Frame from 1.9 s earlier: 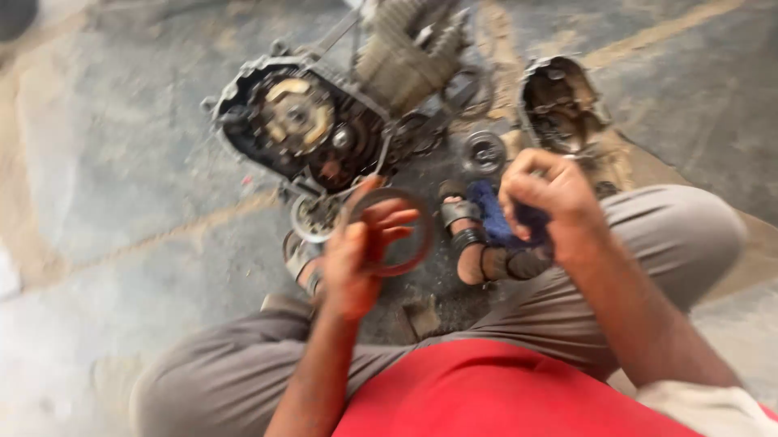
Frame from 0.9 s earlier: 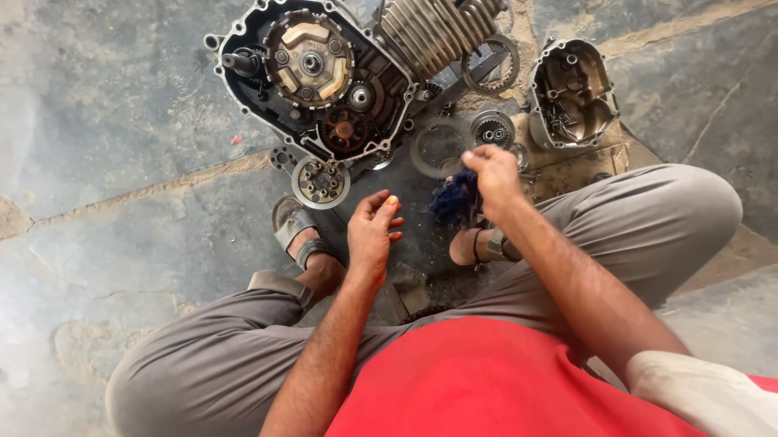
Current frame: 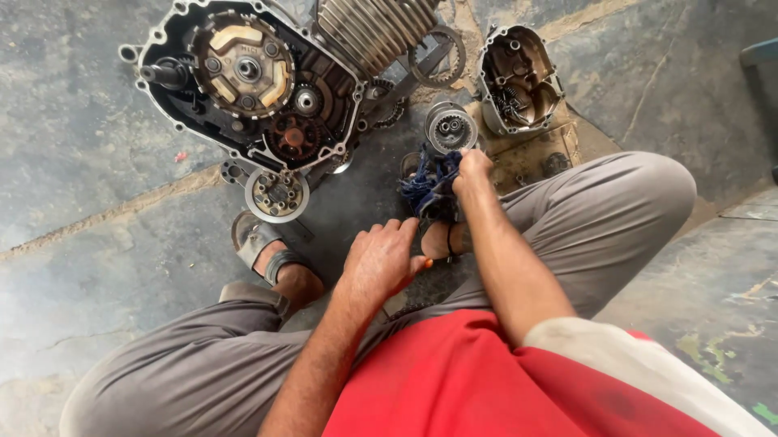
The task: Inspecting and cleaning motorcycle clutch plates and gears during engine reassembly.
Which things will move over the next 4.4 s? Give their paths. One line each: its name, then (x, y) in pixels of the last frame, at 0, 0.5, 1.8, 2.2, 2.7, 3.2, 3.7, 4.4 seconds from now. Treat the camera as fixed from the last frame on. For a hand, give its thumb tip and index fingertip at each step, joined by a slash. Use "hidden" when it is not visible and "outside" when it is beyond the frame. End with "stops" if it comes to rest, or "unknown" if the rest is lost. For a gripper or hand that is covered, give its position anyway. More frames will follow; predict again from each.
toothed steel clutch plate: (451, 129) (474, 138) stops
toothed steel clutch plate: (438, 57) (438, 57) (511, 135) (605, 80) hidden outside hidden hidden
frayed blue rag: (432, 185) (437, 183) (492, 205) (508, 214) (508, 277) (388, 214) (441, 187) hidden
left hand: (426, 262)/(409, 225) (422, 265)/(407, 220) (464, 244)/(458, 195) (447, 247)/(440, 233) outside/(352, 422) (181, 256)/(220, 208) (196, 302)/(183, 276) (523, 247)/(504, 150)
right hand: (466, 146)/(468, 143) (469, 140)/(470, 140) (526, 140)/(505, 161) (646, 121)/(601, 143) outside outside unknown

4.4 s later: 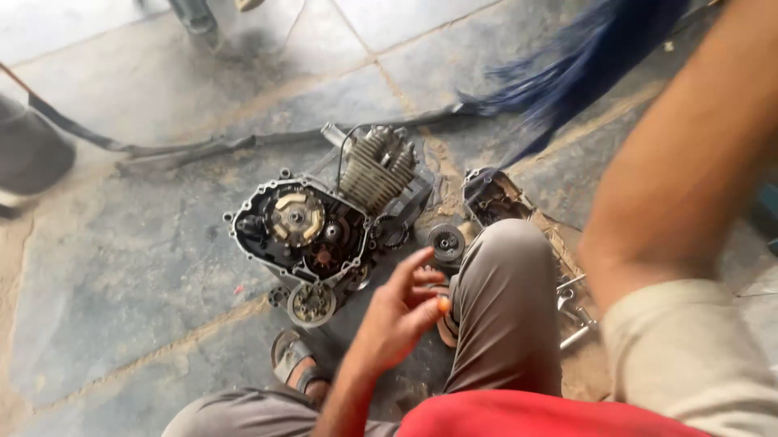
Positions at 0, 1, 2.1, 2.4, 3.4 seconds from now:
toothed steel clutch plate: hidden hidden hidden outside (317, 249)
frayed blue rag: (590, 67) (491, 112) (506, 112) (510, 118) (215, 318)
left hand: (443, 297)/(427, 247) (446, 268)/(404, 192) (506, 238)/(447, 193) (518, 200)/(483, 184) (239, 276)/(230, 257)
right hand: outside outside outside outside (336, 245)/(342, 241)

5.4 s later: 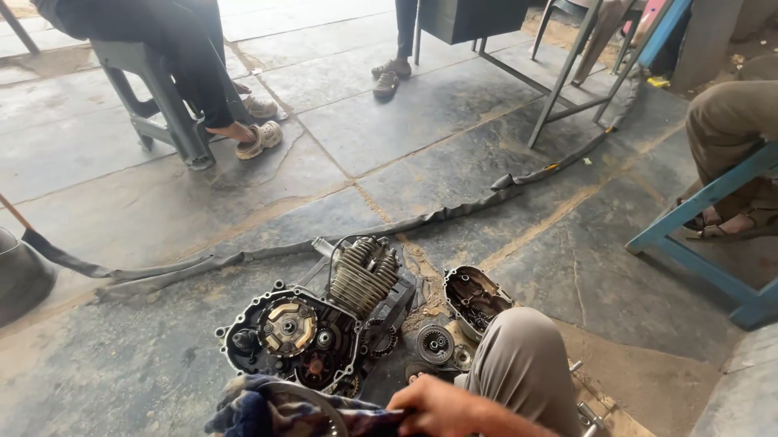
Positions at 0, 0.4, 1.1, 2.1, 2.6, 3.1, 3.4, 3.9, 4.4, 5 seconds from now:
toothed steel clutch plate: hidden (371, 403) hidden hidden (392, 337) (402, 426) (373, 398) (375, 371) (377, 429) (390, 374)
frayed blue rag: (292, 410) (354, 395) (343, 436) outside (351, 414) (357, 425) (333, 411) (370, 416) outside (371, 429)
right hand: (399, 433)/(387, 427) (449, 347)/(439, 346) (399, 378)/(395, 370) (386, 402)/(390, 403) (425, 312)/(418, 325) (385, 382)/(395, 381) (387, 370)/(387, 391) (408, 350)/(393, 367) (375, 399)/(372, 396) (423, 345)/(414, 363)

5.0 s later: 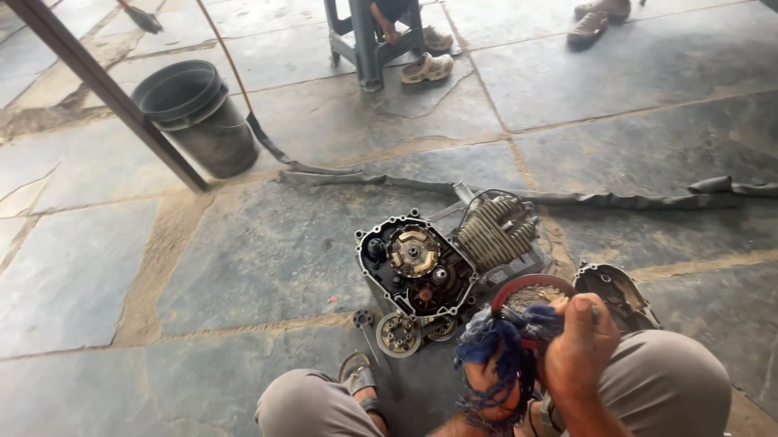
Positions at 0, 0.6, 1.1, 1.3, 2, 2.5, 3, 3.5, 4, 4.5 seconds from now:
toothed steel clutch plate: (535, 311) (534, 297) (483, 275) (512, 325) (522, 298) (498, 346) (526, 295) (480, 326) (512, 314) (487, 328)
frayed blue rag: (498, 346) (502, 339) (467, 311) (461, 317) (491, 355) (453, 333) (476, 326) (452, 314) (486, 337) (460, 328)
left hand: (506, 335)/(515, 338) (515, 335)/(519, 334) (450, 287)/(461, 295) (480, 322)/(480, 316) (483, 351)/(490, 354) (463, 322)/(464, 313) (478, 310)/(487, 309) (464, 299)/(465, 306) (487, 339)/(492, 330) (475, 314)/(473, 314)
right hand: (585, 302)/(564, 314) (574, 281)/(561, 299) (579, 284)/(556, 299) (573, 286)/(541, 288) (557, 290)/(545, 303) (503, 313)/(507, 326) (566, 274)/(552, 294) (550, 275)/(515, 283) (531, 290)/(522, 309) (496, 313)/(493, 324)

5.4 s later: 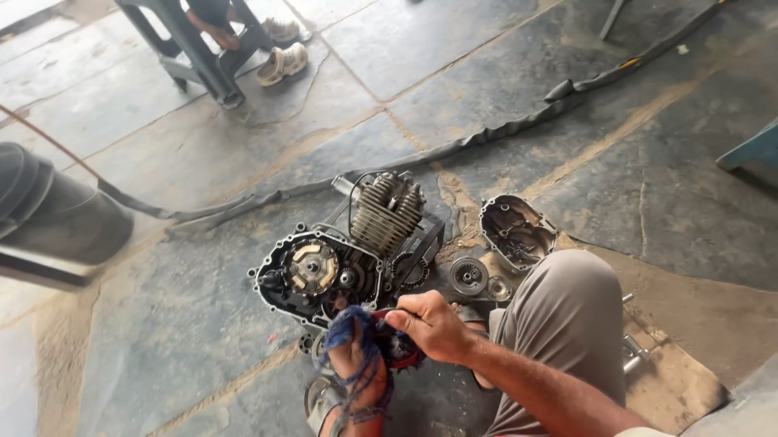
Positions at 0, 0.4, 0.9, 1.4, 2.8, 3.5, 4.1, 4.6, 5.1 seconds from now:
toothed steel clutch plate: (395, 340) (390, 294) (409, 320) (395, 316) (349, 318) (399, 308) (421, 337) (426, 327) (441, 349)
frayed blue rag: (355, 340) (380, 338) (368, 338) (368, 326) (348, 340) (393, 349) (379, 346) (383, 349) (386, 349)
left hand: (358, 314)/(370, 316) (378, 324)/(384, 326) (376, 324)/(380, 321) (367, 324)/(372, 323) (334, 334)/(335, 329) (395, 338)/(394, 327) (399, 335)/(401, 327) (399, 336)/(396, 329) (410, 332)/(412, 334)
right hand: (388, 315)/(414, 326) (417, 278)/(418, 304) (427, 273)/(417, 297) (438, 284)/(431, 272) (415, 298)/(397, 304) (423, 296)/(409, 300) (418, 316)/(402, 293) (429, 295)/(417, 287) (423, 317)/(411, 316)

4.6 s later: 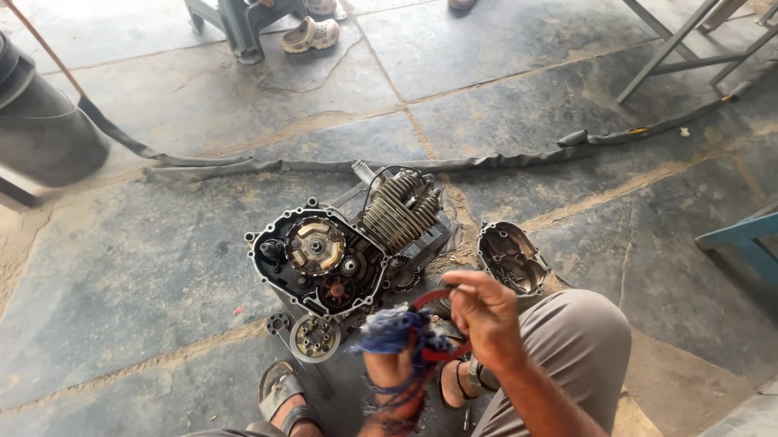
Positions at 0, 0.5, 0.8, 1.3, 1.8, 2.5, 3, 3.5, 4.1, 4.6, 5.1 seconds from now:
toothed steel clutch plate: (440, 324) (448, 347) (455, 311) (456, 296) (464, 283) (465, 287) (499, 251) (464, 290) (453, 289) stops
frayed blue rag: (393, 336) (394, 336) (416, 340) (384, 323) (386, 321) (391, 325) (395, 331) (291, 366) (301, 362) (407, 348) (401, 358)
left hand: (412, 327)/(409, 319) (423, 325)/(424, 328) (434, 328)/(434, 324) (395, 315)/(387, 306) (390, 311)/(382, 300) (409, 319)/(402, 304) (405, 327)/(394, 308) (239, 365)/(242, 372) (261, 357)/(258, 361) (418, 340)/(421, 334) (400, 348)/(410, 359)
right hand: (458, 293)/(446, 282) (442, 313)/(429, 309) (470, 280)/(463, 264) (469, 275)/(458, 267) (477, 261)/(468, 257) (466, 270)/(459, 261) (512, 238)/(510, 231) (474, 302)/(471, 295) (484, 301)/(487, 295) (432, 358)/(416, 334) (415, 354)/(420, 361)

